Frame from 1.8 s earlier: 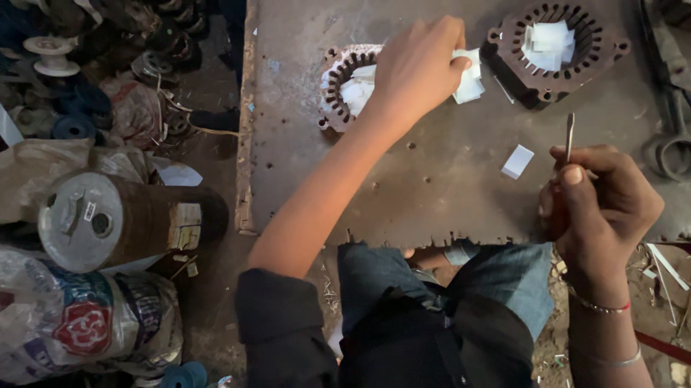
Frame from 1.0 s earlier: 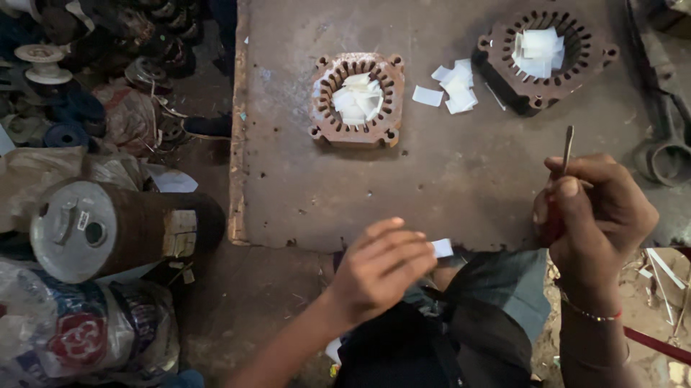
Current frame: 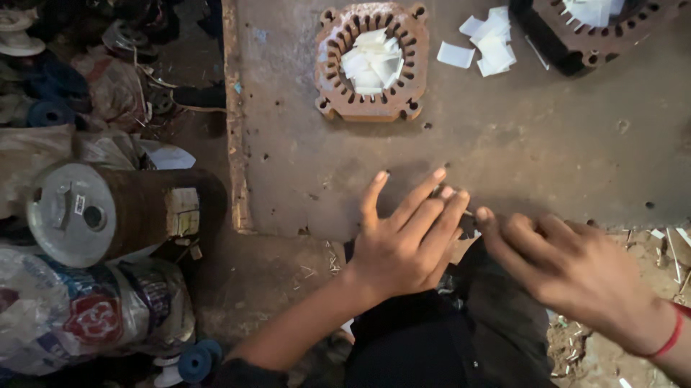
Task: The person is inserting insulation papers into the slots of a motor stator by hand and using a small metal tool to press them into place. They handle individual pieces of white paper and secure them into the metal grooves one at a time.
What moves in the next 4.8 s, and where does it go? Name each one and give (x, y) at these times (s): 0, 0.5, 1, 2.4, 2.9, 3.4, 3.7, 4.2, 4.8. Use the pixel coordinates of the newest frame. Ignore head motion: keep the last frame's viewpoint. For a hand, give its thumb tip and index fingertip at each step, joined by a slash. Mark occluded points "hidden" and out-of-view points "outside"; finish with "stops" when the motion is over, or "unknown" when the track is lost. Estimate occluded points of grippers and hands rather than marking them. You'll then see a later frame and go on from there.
red-handled screwdriver: (484, 220) (507, 258) (481, 219) (578, 188) (582, 194) (582, 197) (519, 207) (484, 219) (508, 240)
white insulation paper piece: (441, 194) (459, 204) (452, 210) hidden hidden hidden hidden hidden hidden
white insulation paper piece: (456, 55) (456, 55) (456, 55) (456, 55) (456, 55) (465, 156) (454, 208) (444, 205) (446, 192)
left hand: (456, 228)/(461, 192) (452, 225)/(454, 200) (448, 242)/(459, 217) (347, 52)/(374, 14) (450, 157)/(456, 115) (475, 199)/(461, 161) (467, 254)/(469, 212) (458, 235)/(461, 200) (444, 218)/(453, 200)
right hand: (530, 256)/(487, 208) (543, 289)/(504, 247) (538, 264)/(483, 208) (585, 202)/(576, 178) (586, 206)/(581, 182) (586, 205)/(581, 179) (551, 230)/(521, 195) (535, 257)/(488, 207) (558, 275)/(512, 234)

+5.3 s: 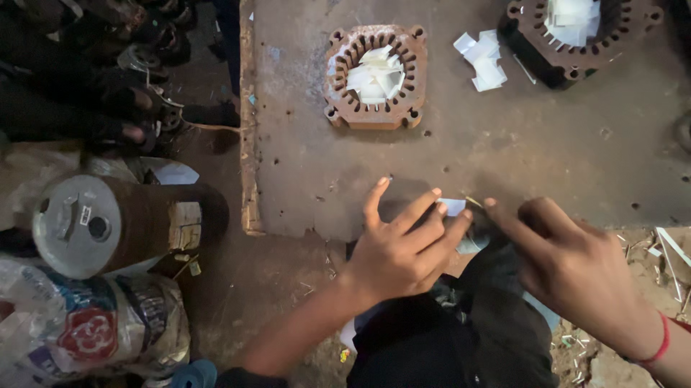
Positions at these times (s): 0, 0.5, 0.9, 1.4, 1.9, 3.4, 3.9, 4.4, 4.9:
red-handled screwdriver: (486, 209) (480, 217) (551, 195) (561, 183) (561, 186) (551, 199) (478, 215) (479, 237) (479, 211)
white insulation paper piece: (451, 206) (449, 201) (450, 234) hidden hidden hidden hidden hidden hidden
left hand: (451, 243)/(466, 215) (454, 231)/(454, 209) (447, 240)/(459, 240) (358, 54)/(373, 41) (350, 70)/(373, 37) (462, 239)/(459, 197) (453, 241)/(452, 213) (447, 224)/(453, 204) (454, 241)/(460, 207)
right hand: (527, 255)/(489, 207) (528, 254)/(486, 209) (565, 218)/(545, 194) (571, 197)/(555, 171) (570, 199)/(556, 174) (559, 210)/(550, 186) (525, 265)/(479, 207) (529, 274)/(474, 232) (529, 261)/(487, 212)

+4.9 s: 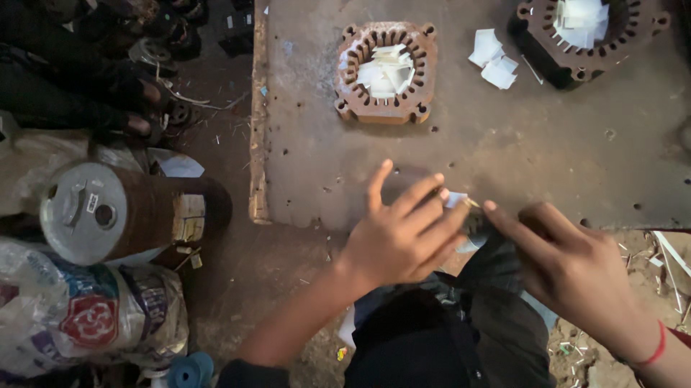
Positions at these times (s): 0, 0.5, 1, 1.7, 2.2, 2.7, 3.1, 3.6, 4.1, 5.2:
red-handled screwdriver: (483, 209) (475, 209) (474, 228) (554, 186) (564, 190) (565, 185) (564, 185) (567, 184) (565, 186) (567, 191)
white insulation paper piece: hidden hidden hidden hidden hidden hidden hidden (480, 100) (460, 138) (518, 124)
white insulation paper piece: hidden hidden hidden hidden hidden hidden hidden (485, 89) (464, 124) (504, 100)
left hand: (458, 237)/(465, 203) (451, 229)/(452, 201) (459, 239)/(455, 208) (376, 49)/(397, 34) (364, 67)/(392, 32) (428, 84)/(454, 58) (464, 119)/(484, 84) (464, 136)/(473, 110) (443, 169)/(458, 145) (486, 163)/(514, 125)
right hand: (531, 259)/(491, 210) (521, 258)/(481, 202) (534, 254)/(486, 217) (562, 198)/(553, 172) (569, 201)/(566, 180) (575, 197)/(569, 174) (570, 196)/(564, 180) (572, 193)/(565, 176) (573, 193)/(564, 180) (571, 197)/(565, 183)

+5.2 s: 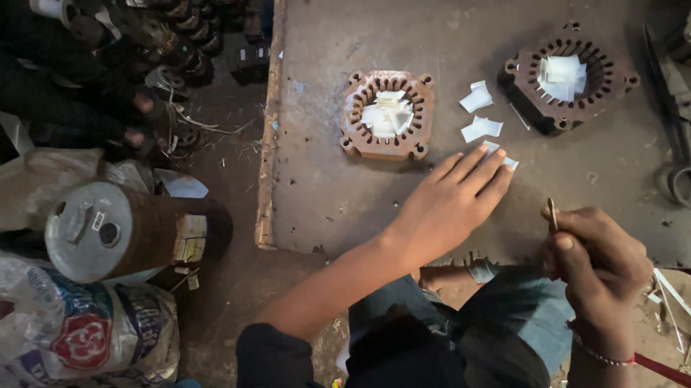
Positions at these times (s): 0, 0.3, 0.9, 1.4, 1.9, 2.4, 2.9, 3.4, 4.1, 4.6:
red-handled screwdriver: (554, 226) (554, 225) (554, 225) (551, 226) (554, 227) (506, 230) (521, 204) (514, 142) (491, 238) (490, 283)
white insulation paper piece: (507, 163) (507, 161) (510, 194) (456, 221) (465, 232) (472, 220) (470, 222) (472, 222) (465, 230) (454, 231)
white insulation paper piece: hidden hidden hidden hidden (501, 226) (501, 226) (500, 224) (484, 156) stops
left hand: (479, 197)/(504, 163) (480, 197)/(504, 164) (478, 229)/(503, 198) (458, 265)/(462, 230) (453, 272)/(477, 243) (474, 273)/(482, 234) (473, 267)/(482, 230) (481, 276)/(484, 233) (471, 266)/(472, 244) (469, 263)/(469, 237)
right hand: (558, 232)/(551, 219) (557, 230)/(550, 215) (559, 229)/(551, 216) (557, 231)/(549, 216) (556, 231)/(549, 218) (515, 247)/(510, 226) (509, 219)/(514, 199) (497, 161)/(507, 126) (535, 290)/(491, 234) (531, 311)/(491, 273)

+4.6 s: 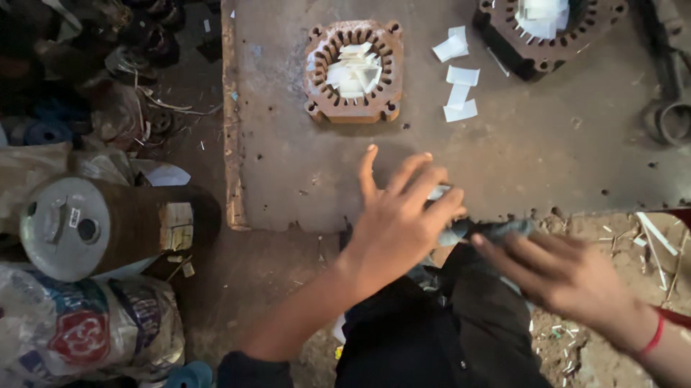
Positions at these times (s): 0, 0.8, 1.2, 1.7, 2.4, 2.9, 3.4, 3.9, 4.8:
red-handled screwdriver: (477, 244) (493, 221) (494, 224) (496, 225) (495, 224) (633, 218) (633, 209) (632, 201) (632, 216)
left hand: (454, 225)/(453, 198) (446, 206)/(457, 186) (449, 206)/(453, 183) (449, 208)/(451, 183) (449, 206)/(449, 182) (449, 203)/(449, 180) (446, 200)/(447, 176) (447, 191)/(445, 169) (447, 192)/(444, 172)
right hand: (519, 268)/(478, 233) (507, 237)/(501, 222) (502, 230)/(502, 226) (504, 233)/(506, 226) (501, 228)/(504, 223) (605, 217)/(614, 202) (615, 240)/(630, 218) (616, 208)/(638, 176) (662, 205)/(637, 208)

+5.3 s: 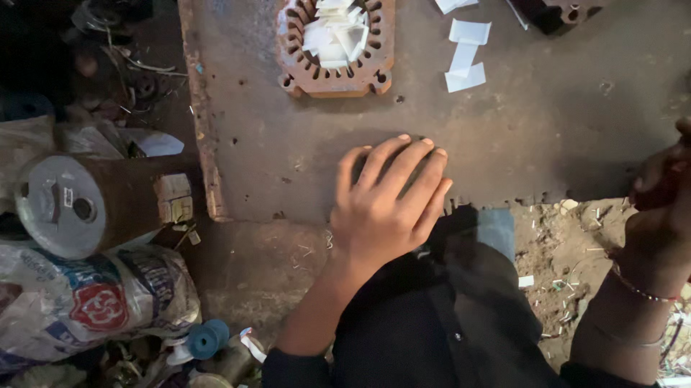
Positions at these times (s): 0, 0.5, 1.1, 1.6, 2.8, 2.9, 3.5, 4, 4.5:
red-handled screwdriver: (654, 189) hidden hidden (663, 191) outside outside (683, 163) (670, 166) (677, 155)
left hand: (444, 180)/(439, 155) (445, 177)/(438, 152) (444, 182)/(438, 155) (443, 180)/(435, 153) (383, 199)/(382, 191) (386, 199)/(384, 190) (426, 229)/(425, 220) (427, 184)/(449, 175) (435, 180)/(442, 158)

